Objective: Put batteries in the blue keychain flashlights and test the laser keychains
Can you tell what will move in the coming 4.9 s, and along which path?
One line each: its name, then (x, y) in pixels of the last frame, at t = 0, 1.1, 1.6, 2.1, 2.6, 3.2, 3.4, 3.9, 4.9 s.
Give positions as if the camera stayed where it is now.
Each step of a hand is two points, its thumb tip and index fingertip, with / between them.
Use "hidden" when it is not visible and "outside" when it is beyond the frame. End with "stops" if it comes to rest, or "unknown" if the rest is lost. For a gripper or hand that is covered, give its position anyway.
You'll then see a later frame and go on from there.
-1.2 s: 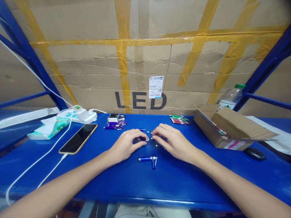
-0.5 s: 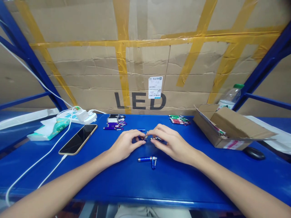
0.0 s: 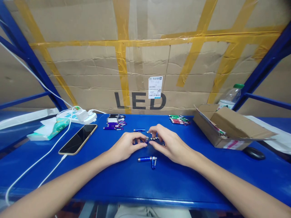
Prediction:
left hand: (147, 144)/(148, 142) (147, 142)/(149, 140) (145, 138)/(147, 134) (146, 139)/(147, 135) (147, 141)/(148, 138) (147, 143)/(149, 139) (147, 143)/(149, 139) (147, 143)/(148, 140) (147, 140)/(147, 137)
right hand: (152, 141)/(148, 136) (151, 140)/(149, 140) (155, 142)/(157, 144) (153, 146)/(156, 149) (155, 133)/(153, 134) (157, 130)/(154, 131) (157, 129)/(155, 130) (153, 138)/(152, 141) (157, 131)/(156, 133)

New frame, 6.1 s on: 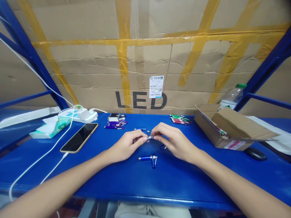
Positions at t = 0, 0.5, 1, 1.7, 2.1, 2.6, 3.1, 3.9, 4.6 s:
blue flashlight body: (148, 138) (147, 138) (147, 137) (144, 143) (141, 139) (143, 135) (145, 140) (142, 137) (142, 137)
left hand: (148, 138)/(148, 142) (148, 139)/(149, 140) (146, 141)/(148, 136) (151, 135)/(149, 148) (147, 141)/(145, 139) (146, 138)/(147, 134) (145, 143)/(146, 140) (146, 139)/(146, 139) (147, 139)/(145, 138)
right hand: (155, 136)/(153, 138) (155, 137)/(153, 134) (148, 137)/(153, 133) (156, 136)/(159, 138) (150, 136)/(156, 134) (149, 136)/(151, 135) (147, 141)/(152, 142) (149, 137)/(152, 141) (165, 149)/(169, 149)

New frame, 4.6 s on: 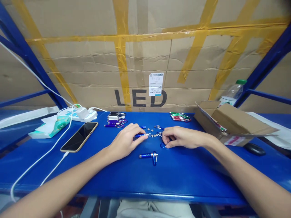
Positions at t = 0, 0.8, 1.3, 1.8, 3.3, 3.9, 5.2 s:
blue flashlight body: (142, 135) (146, 136) (147, 137) (148, 136) (148, 135) (147, 135) (142, 131)
flashlight end cap with clip: (163, 145) (154, 133) (152, 134) (153, 134) (152, 132) (152, 133) (147, 133)
left hand: (147, 137)/(145, 136) (149, 135)/(149, 139) (150, 138)/(151, 140) (150, 137)/(150, 138) (150, 136)/(150, 139) (149, 136)/(150, 138) (145, 132)/(146, 131)
right hand: (165, 147)/(169, 146) (155, 133)/(153, 137) (153, 136)/(149, 135) (153, 137)/(150, 137) (156, 135)/(150, 130) (157, 136)/(150, 130) (152, 137)/(158, 137)

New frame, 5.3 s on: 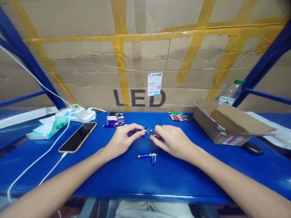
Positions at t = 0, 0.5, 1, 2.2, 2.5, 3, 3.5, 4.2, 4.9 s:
blue flashlight body: (141, 131) (142, 131) (144, 134) (144, 134) (146, 138) (147, 144) (145, 151) (143, 152) (143, 152)
flashlight end cap with clip: (146, 133) (146, 133) (148, 134) (150, 133) (152, 136) (154, 145) (155, 152) (159, 154) (159, 154)
left hand: (144, 131)/(145, 131) (145, 132)/(145, 132) (146, 135)/(146, 135) (145, 135)/(145, 136) (148, 140)/(146, 141) (150, 145)/(146, 147) (150, 151)/(146, 150) (142, 134)/(146, 133) (144, 136)/(143, 133)
right hand: (152, 136)/(158, 138) (156, 130)/(160, 138) (156, 131)/(161, 140) (153, 133)/(149, 133) (154, 136)/(153, 138) (155, 151)/(161, 145) (158, 147)/(158, 150) (157, 134)/(156, 135) (154, 138)/(155, 141)

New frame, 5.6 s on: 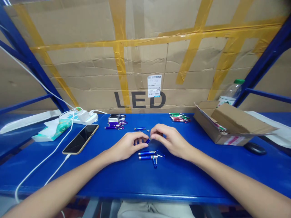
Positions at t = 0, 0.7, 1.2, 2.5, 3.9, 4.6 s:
blue flashlight body: (147, 141) (148, 140) (148, 142) (145, 136) (145, 135) (147, 141)
left hand: (149, 144)/(150, 141) (149, 144)/(150, 141) (149, 145)/(150, 143) (146, 139)/(147, 135) (145, 138)/(147, 135) (148, 144)/(149, 140)
right hand: (152, 135)/(153, 139) (153, 135)/(151, 136) (151, 139)/(147, 138) (157, 137)/(157, 141) (158, 136)/(156, 138) (151, 140)/(153, 140)

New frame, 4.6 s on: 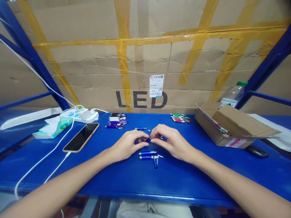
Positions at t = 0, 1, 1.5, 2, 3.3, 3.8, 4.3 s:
blue flashlight body: (148, 140) (146, 135) (148, 136) (144, 143) (146, 137) (149, 138) (148, 137)
left hand: (149, 144)/(150, 140) (146, 138)/(149, 134) (148, 138)/(151, 135) (151, 137)/(151, 147) (146, 140)/(150, 137) (148, 138)/(150, 139) (147, 141)/(151, 136)
right hand: (152, 139)/(154, 140) (163, 131)/(164, 135) (155, 134)/(156, 135) (157, 139)/(152, 142) (150, 136)/(154, 139) (151, 135)/(154, 142) (155, 133)/(158, 139)

